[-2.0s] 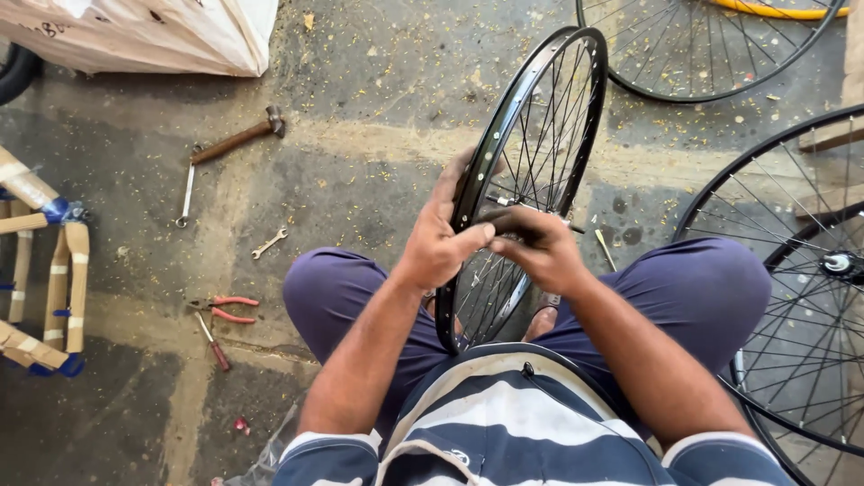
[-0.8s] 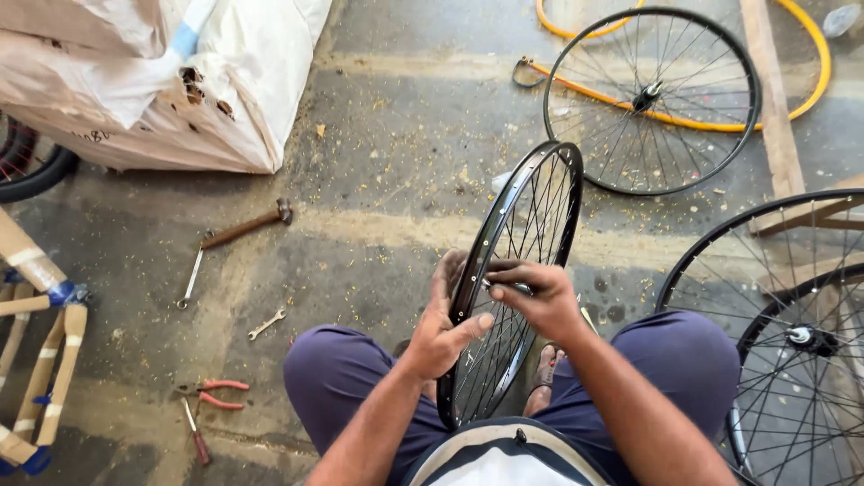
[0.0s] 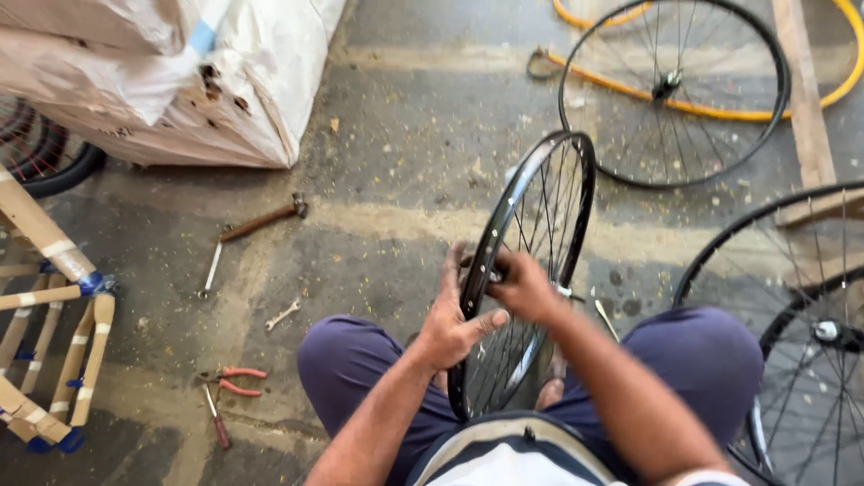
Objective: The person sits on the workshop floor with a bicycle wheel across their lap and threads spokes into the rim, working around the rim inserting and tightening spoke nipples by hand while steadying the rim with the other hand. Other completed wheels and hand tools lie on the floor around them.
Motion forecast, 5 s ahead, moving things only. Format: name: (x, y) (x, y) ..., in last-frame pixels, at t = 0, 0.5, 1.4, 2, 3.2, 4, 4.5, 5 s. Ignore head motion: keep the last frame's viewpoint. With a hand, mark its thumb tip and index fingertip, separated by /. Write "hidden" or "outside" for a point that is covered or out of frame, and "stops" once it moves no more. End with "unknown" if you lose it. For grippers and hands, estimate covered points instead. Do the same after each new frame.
black spoked bicycle wheel: (524, 277) (527, 275) (531, 277) (531, 266) (544, 267) (528, 266) (526, 262) (495, 265)
small round metal spoke wrench: (495, 275) (500, 279) (509, 284) hidden hidden (550, 287) (506, 285) (467, 284)
left hand: (506, 319)/(456, 242) (508, 318)/(464, 242) (518, 320)/(462, 243) (516, 327)/(467, 252) (540, 340)/(483, 256) (536, 336)/(480, 252) (492, 366)/(465, 303) (432, 319)/(404, 257)
right hand: (488, 289)/(484, 273) (501, 292)/(509, 272) (486, 272)/(487, 243) (498, 283)/(521, 281) (499, 285)/(510, 268) (527, 295)/(529, 262) (514, 270)/(514, 260) (471, 295)/(474, 281)

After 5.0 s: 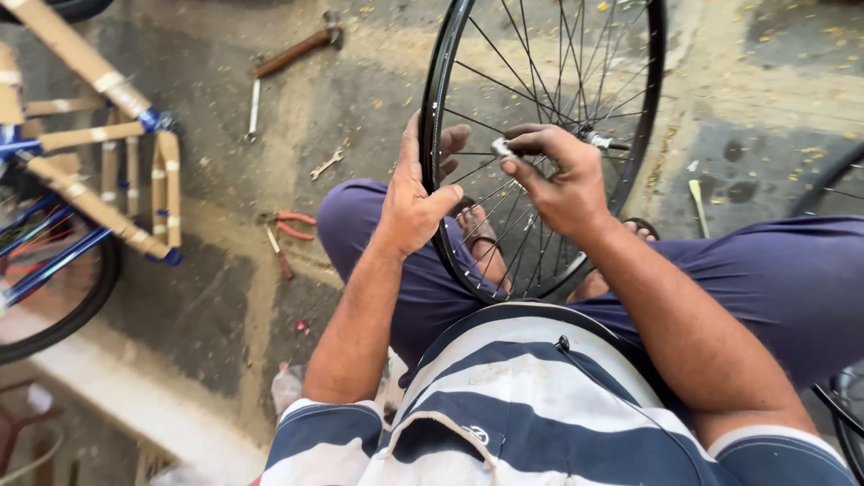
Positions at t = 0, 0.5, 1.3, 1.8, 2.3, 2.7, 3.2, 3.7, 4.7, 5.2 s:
black spoked bicycle wheel: (547, 121) (549, 124) (510, 122) (511, 125) (512, 129) (512, 132) (510, 119) (515, 124) (508, 134) (521, 144)
small round metal spoke wrench: (502, 147) (439, 166) (428, 175) (421, 180) (427, 195) (426, 185) (425, 178) (423, 183) (415, 175) (419, 190)
left hand: (454, 189)/(424, 104) (445, 197)/(414, 127) (415, 41)/(413, 38) unknown
right hand: (506, 162)/(513, 143) (448, 175)/(448, 156) (420, 189)/(419, 172) (416, 201)/(414, 175) (428, 205)/(430, 184) (427, 203)/(427, 176) (432, 188)/(427, 166) (428, 205)/(429, 174) (414, 191)/(409, 173) (428, 195)/(424, 179)

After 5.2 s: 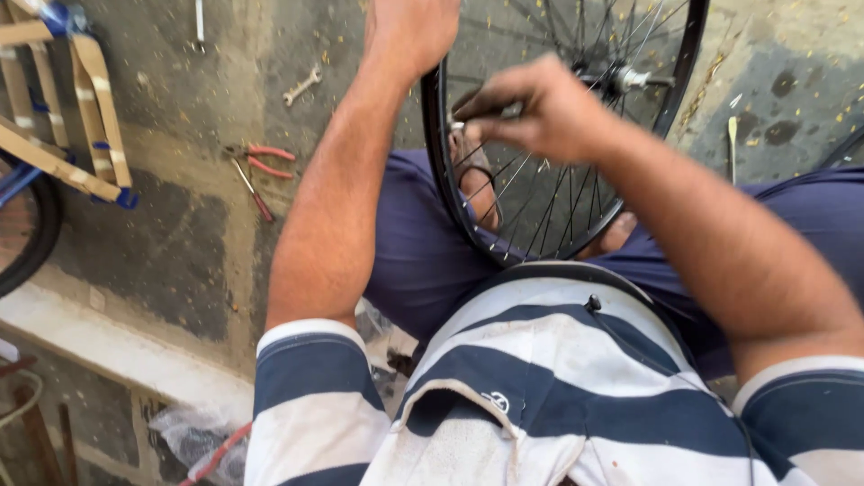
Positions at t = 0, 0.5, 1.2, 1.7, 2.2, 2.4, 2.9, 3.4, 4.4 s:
black spoked bicycle wheel: (567, 70) (578, 60) (595, 81) (609, 80) (555, 71) (554, 63) (558, 48) (552, 55) (561, 73)
small round metal spoke wrench: (458, 132) (475, 131) (481, 112) (540, 94) (484, 98) (456, 99) (458, 89) (464, 109) (467, 113)
left hand: outside outside outside (494, 101)/(459, 47) outside outside outside outside outside
right hand: (471, 140)/(462, 117) (469, 141)/(465, 123) (488, 152)/(476, 113) (528, 115)/(552, 69) (480, 123)/(489, 85) (457, 111)/(451, 86) (460, 119)/(440, 65) (460, 117)/(458, 84) (461, 114)/(468, 90)

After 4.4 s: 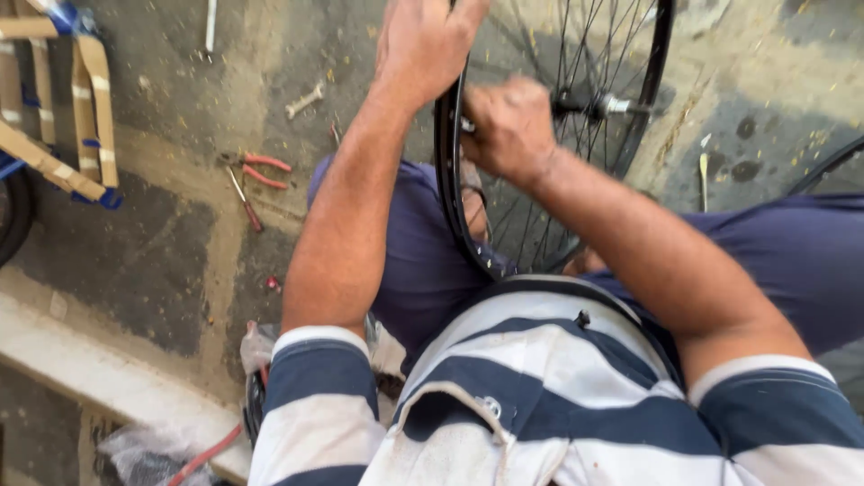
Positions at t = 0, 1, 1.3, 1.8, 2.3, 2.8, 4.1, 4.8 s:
small round metal spoke wrench: (467, 124) (481, 101) (454, 100) (458, 112) (461, 127) (465, 121) (464, 124) (523, 81)
left hand: outside (460, 29)/outside (467, 26)/outside (466, 23)/(432, 51) (472, 28)/(454, 1) (477, 25)/outside (477, 30)/outside (471, 110)/(440, 55)
right hand: (461, 125)/(469, 103) (488, 114)/(494, 86) (456, 103)/(444, 91) (461, 141)/(468, 114) (465, 145)/(447, 112) (473, 130)/(451, 100) (477, 136)/(472, 113) (497, 112)/(516, 59)

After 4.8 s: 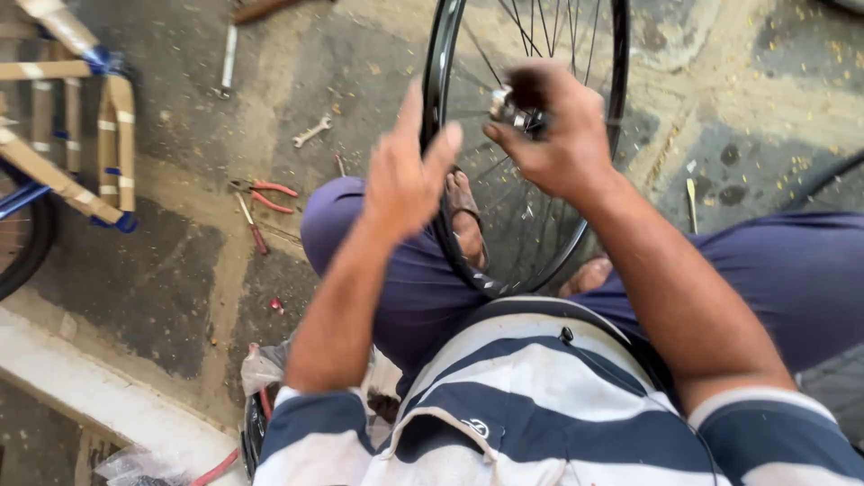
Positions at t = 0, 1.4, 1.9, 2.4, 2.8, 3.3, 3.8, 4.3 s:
small round metal spoke wrench: (502, 105) (455, 112) (454, 129) (456, 122) (471, 82) (450, 142) (456, 147) (459, 153)
left hand: (453, 132)/(425, 84) (461, 32)/(437, 45) (463, 39)/(434, 55) (459, 45)/(435, 56) (450, 81)/(422, 37) (458, 26)/outside (467, 22)/outside (465, 19)/outside
right hand: (480, 134)/(494, 86) (445, 130)/(449, 93) (447, 141)/(442, 116) (450, 126)/(463, 111) (471, 101)/(471, 84) (448, 146)/(439, 134) (468, 163)/(461, 138) (450, 164)/(450, 134)

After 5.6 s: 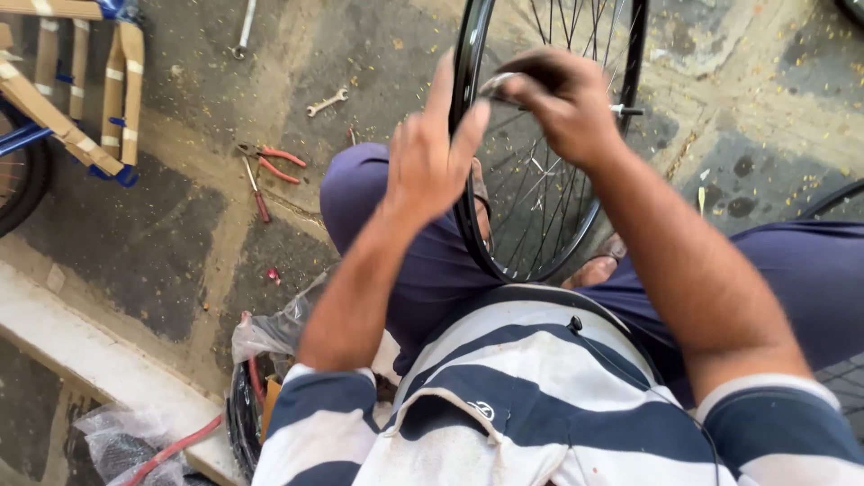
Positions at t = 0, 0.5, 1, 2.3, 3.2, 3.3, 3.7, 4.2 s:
black spoked bicycle wheel: (551, 101) (553, 97) (543, 80) (565, 68) (573, 82) (570, 83) (569, 79) (578, 68)
small round metal spoke wrench: (497, 84) (494, 104) (488, 106) hidden (525, 46) (556, 48) (495, 107) (486, 111)
left hand: (480, 106)/(447, 48) (510, 8)/outside outside (528, 15)/outside (507, 103)/(468, 29) (512, 61)/outside (505, 28)/outside (507, 28)/outside
right hand: (508, 91)/(504, 82) (488, 106)/(472, 93) (478, 109)/(492, 92) (496, 143)/(478, 125) (538, 62)/(535, 49) (554, 62)/(554, 47) (500, 122)/(500, 104) (481, 119)/(491, 98)

